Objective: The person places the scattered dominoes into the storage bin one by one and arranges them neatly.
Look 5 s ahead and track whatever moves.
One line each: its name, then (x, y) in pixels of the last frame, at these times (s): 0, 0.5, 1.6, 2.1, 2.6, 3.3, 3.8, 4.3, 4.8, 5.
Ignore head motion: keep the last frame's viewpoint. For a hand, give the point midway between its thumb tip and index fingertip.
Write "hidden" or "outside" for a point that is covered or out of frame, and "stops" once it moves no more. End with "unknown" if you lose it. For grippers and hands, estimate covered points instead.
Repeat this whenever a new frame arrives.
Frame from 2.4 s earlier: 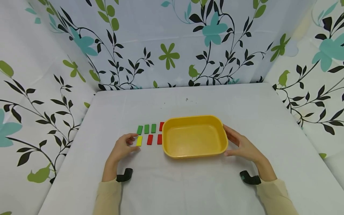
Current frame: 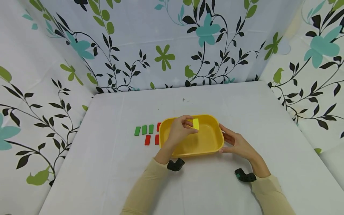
yellow domino: (196, 124) (206, 125) (209, 132) stops
left hand: (193, 124) (203, 125) (204, 131) (206, 131) (210, 124) (151, 122) (143, 135) (144, 138) stops

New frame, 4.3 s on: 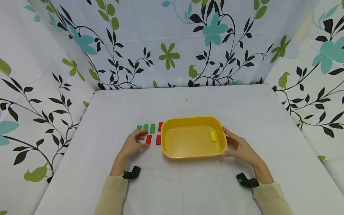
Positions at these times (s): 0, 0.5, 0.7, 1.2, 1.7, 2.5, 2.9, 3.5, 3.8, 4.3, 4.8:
red domino: (149, 140) (149, 140) (149, 140) (150, 140) (149, 138) (152, 129) (175, 126) (201, 126) (207, 127) (208, 132) (208, 135)
left hand: (146, 138) (146, 139) (146, 140) (147, 141) (148, 139) (150, 130) (173, 126) (198, 126) (203, 127) (205, 132) (205, 135)

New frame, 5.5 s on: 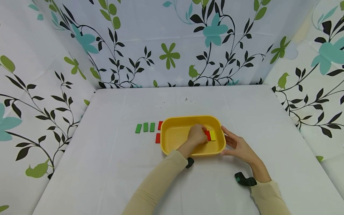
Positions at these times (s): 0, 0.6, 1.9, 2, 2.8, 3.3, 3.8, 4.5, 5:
green domino: (138, 128) (138, 128) (138, 128) (138, 128) (138, 128) (138, 128) (138, 129) (138, 127) (140, 121)
left hand: (204, 135) (204, 134) (137, 119) (136, 122) (136, 128) (136, 128) (136, 129) (136, 128) (138, 122)

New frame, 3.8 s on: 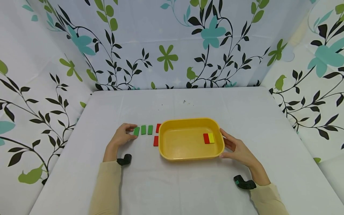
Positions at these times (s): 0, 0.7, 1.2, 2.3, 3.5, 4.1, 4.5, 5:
green domino: (136, 131) (136, 130) (138, 124) (190, 125) (201, 137) stops
left hand: (134, 131) (134, 131) (136, 124) (188, 125) (197, 136) (198, 137) (198, 134) (172, 116)

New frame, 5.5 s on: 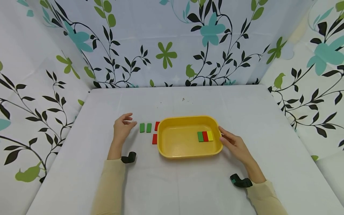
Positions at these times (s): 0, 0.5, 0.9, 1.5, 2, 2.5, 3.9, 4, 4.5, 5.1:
green domino: (142, 128) (142, 128) (142, 128) (141, 127) (140, 127) (143, 123) (191, 125) (193, 127) (195, 134) (196, 136)
left hand: (132, 118) (139, 126) (139, 127) (138, 127) (137, 127) (141, 123) (188, 125) (190, 127) (193, 135) (192, 136)

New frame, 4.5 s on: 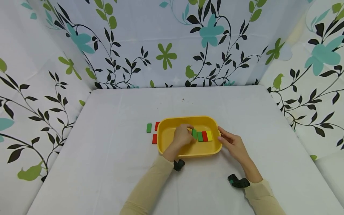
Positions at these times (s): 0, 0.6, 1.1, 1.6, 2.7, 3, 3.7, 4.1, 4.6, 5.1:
left hand: (192, 135) (191, 135) (192, 136) (193, 136) (177, 107) (153, 106) (143, 121) (145, 125) stops

